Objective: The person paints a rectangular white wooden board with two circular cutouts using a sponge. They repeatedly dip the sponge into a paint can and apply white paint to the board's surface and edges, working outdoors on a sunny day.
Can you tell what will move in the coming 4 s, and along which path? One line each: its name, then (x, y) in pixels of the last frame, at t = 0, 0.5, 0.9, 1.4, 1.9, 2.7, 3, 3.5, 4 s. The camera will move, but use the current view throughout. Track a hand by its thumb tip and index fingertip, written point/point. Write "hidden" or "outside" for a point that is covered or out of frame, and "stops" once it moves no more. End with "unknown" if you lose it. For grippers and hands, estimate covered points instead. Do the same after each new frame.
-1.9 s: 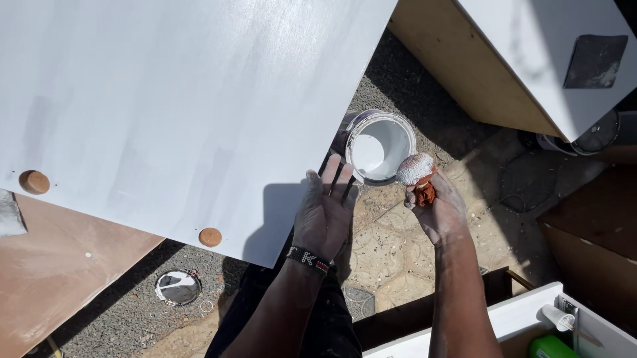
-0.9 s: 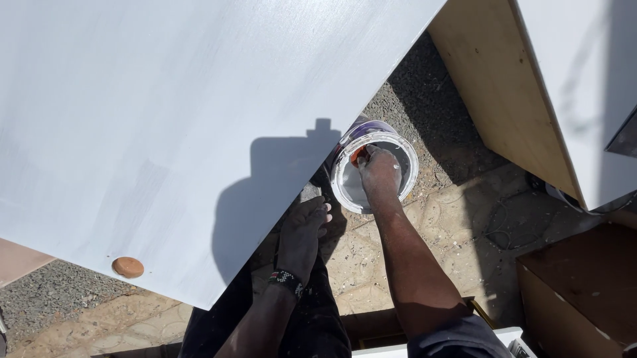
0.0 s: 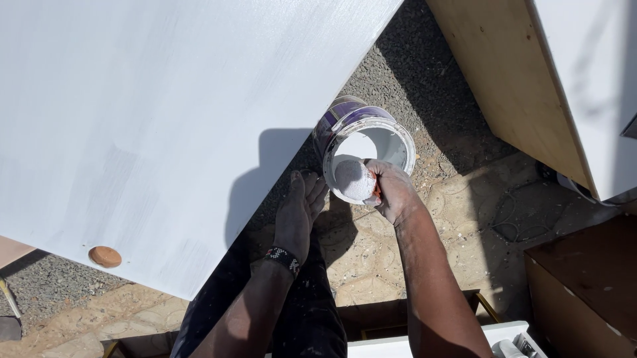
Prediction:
white wooden board with two circular cutouts: (149, 99) (149, 99) (149, 99) outside outside outside outside outside outside
orange sponge pad with white paint: (357, 180) (352, 179) (364, 164) (376, 114) (365, 64) (324, 140) outside (360, 120) (324, 152)
left hand: (294, 179)/(316, 173) (292, 179)/(316, 173) (335, 215)/(345, 212) (282, 32)/(253, 123) (272, 32)/(242, 122) (270, 35)/(237, 124) (276, 26)/(236, 121) (277, 21)/(237, 118) (273, 14)/(235, 110)
right hand: (366, 177)/(360, 172) (360, 179)/(351, 165) (364, 191)/(379, 146) (380, 123)/(387, 112) (370, 56)/(375, 48) (327, 139)/(331, 134) outside (370, 120)/(377, 95) (338, 142)/(334, 130)

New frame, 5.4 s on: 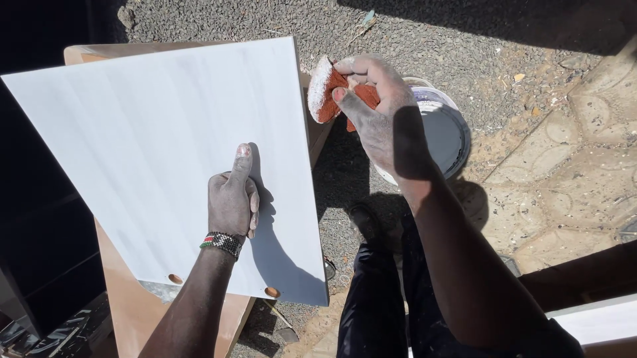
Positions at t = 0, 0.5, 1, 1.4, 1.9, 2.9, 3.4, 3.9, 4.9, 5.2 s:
white wooden board with two circular cutouts: (186, 169) (183, 196) (204, 192) (214, 187) (216, 186) (220, 189) (220, 194) (228, 191) (214, 195) (200, 208)
orange sponge pad with white paint: (326, 91) (347, 242) (338, 297) (335, 288) (333, 258) (328, 273) (322, 233) (333, 283) (340, 281) (347, 182)
left hand: (242, 146)/(256, 209) (252, 167)/(264, 215) (274, 217)/(257, 266) (272, 215)/(260, 265) (275, 217)/(263, 267) (271, 212)/(259, 262) (272, 216)/(259, 266) (273, 216)/(261, 266) (275, 217)/(265, 266) (279, 220)/(263, 272)
right hand: (333, 88)/(336, 69) (344, 244)/(340, 221) (341, 299)/(336, 295) (336, 283)/(334, 282) (332, 257)/(328, 246) (321, 285)/(319, 277) (328, 227)/(306, 218) (340, 263)/(324, 257) (344, 256)/(332, 253) (358, 177)/(347, 164)

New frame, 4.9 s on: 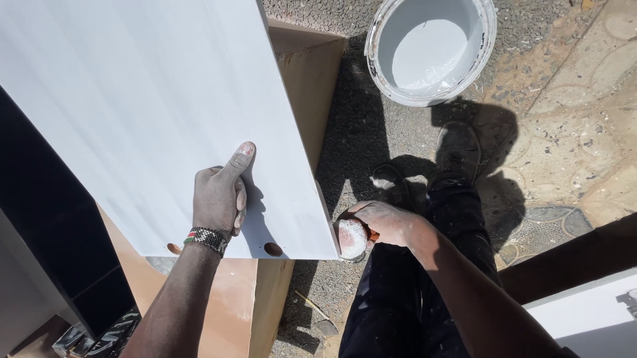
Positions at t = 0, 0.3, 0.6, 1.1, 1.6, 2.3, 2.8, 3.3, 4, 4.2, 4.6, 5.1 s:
white wooden board with two circular cutouts: (159, 109) (142, 125) (143, 152) (146, 158) (150, 141) (139, 115) (124, 111) (83, 119) (90, 222) (153, 178) (134, 198) (88, 210)
orange sponge pad with white paint: (353, 237) (334, 91) (295, 136) (327, 174) (367, 252) (332, 140) (307, 20) outside (344, 284) (346, 307) (306, 302) (338, 201)
left hand: (248, 143)/(243, 203) (251, 142)/(238, 208) (247, 140)/(235, 205) (245, 140)/(233, 204) (242, 137)/(237, 200) (245, 132)/(240, 199) (250, 140)/(251, 195) (245, 138)/(237, 201) (203, 180)/(227, 218) (253, 243)/(262, 255) (271, 231)/(273, 239) (298, 208)/(309, 197)
right hand: (354, 207)/(341, 206) (345, 77)/(331, 69) (290, 145)/(288, 136) (337, 179)/(354, 178) (375, 247)/(373, 242) (340, 129)/(349, 125) (307, 14)/(320, 20) outside (345, 276)/(344, 268) (343, 292)/(338, 281) (294, 291)/(297, 250) (320, 201)/(350, 150)

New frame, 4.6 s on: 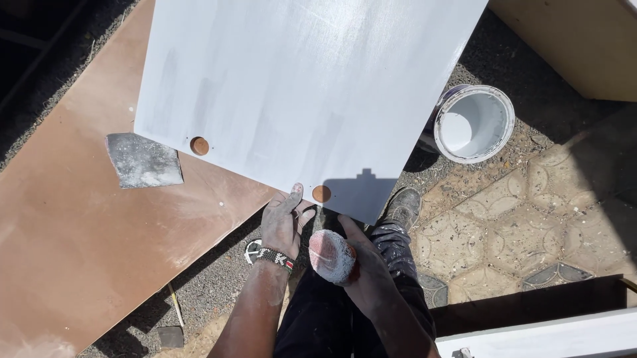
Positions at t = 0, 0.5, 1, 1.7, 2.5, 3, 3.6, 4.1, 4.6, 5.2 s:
white wooden board with two circular cutouts: (297, 80) (290, 59) (285, 46) (391, 16) (391, 16) (391, 16) (389, 11) (394, 22) (410, 18) outside
orange sponge pad with white paint: (332, 257) (428, 184) (492, 155) (452, 121) (455, 143) (459, 140) (430, 155) (396, 209) (434, 93) (419, 133)
left hand: (300, 189)/(296, 197) (341, 181)/(352, 178) (405, 130)/(421, 119) (444, 116)/(436, 113) (417, 138)/(419, 138) (436, 152)/(428, 149) (437, 53)/(409, 96) (442, 43)/(407, 94) (444, 35)/(404, 96) (426, 24)/(401, 96)
right hand: (344, 239)/(330, 213) (447, 173)/(439, 158) (514, 144)/(512, 148) (454, 124)/(456, 117) (464, 137)/(459, 134) (457, 154)/(458, 128) (438, 159)/(428, 138) (403, 197)/(393, 190) (440, 91)/(443, 81) (425, 135)/(420, 135)

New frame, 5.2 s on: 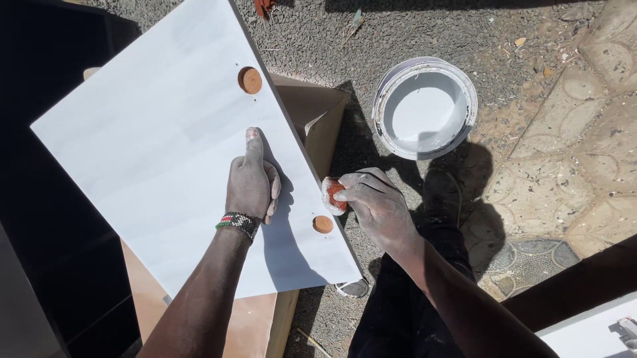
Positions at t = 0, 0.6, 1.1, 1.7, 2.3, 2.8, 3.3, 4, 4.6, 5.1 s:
white wooden board with two circular cutouts: (194, 159) (165, 167) (164, 183) (166, 220) (212, 239) (212, 239) (212, 239) (216, 208) (205, 197) (213, 206)
orange sponge pad with white paint: (336, 196) (383, 290) (306, 119) (406, 234) (456, 146) (414, 162) (387, 258) (380, 276) (365, 179) (370, 200)
left hand: (250, 129)/(279, 197) (244, 129)/(275, 195) (251, 125)/(269, 193) (248, 130)/(267, 198) (396, 220)/(425, 231) (420, 197)/(430, 185) (391, 302)/(405, 329) (303, 198)/(313, 234) (316, 224)/(301, 227) (326, 247)/(310, 251)
right hand: (345, 192)/(337, 198) (384, 262)/(378, 257) (318, 113)/(309, 110) (402, 229)/(386, 231) (463, 148)/(468, 135) (415, 155)/(418, 143) (390, 246)/(383, 225) (377, 263)/(363, 263) (365, 173)/(357, 182) (381, 189)/(367, 194)

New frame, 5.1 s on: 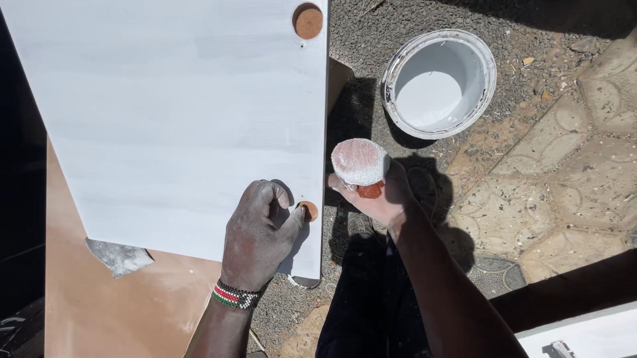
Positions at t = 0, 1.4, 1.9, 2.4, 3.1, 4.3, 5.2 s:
white wooden board with two circular cutouts: (179, 119) (217, 144) (217, 144) (169, 85) (186, 89) (177, 93) (170, 89)
orange sponge pad with white paint: (360, 165) (414, 108) (412, 117) (363, 151) outside (338, 76) outside
left hand: (301, 206)/(283, 206) (380, 137)/(394, 127) (375, 142)/(387, 132) (260, 40)/(271, 113) (246, 29)/(246, 112) (267, 43)/(250, 115) (262, 29)/(242, 103)
right hand: (376, 154)/(359, 159) (428, 95)/(429, 94) (432, 103)/(429, 98) (373, 157)/(378, 141) outside (347, 83)/(342, 77) outside

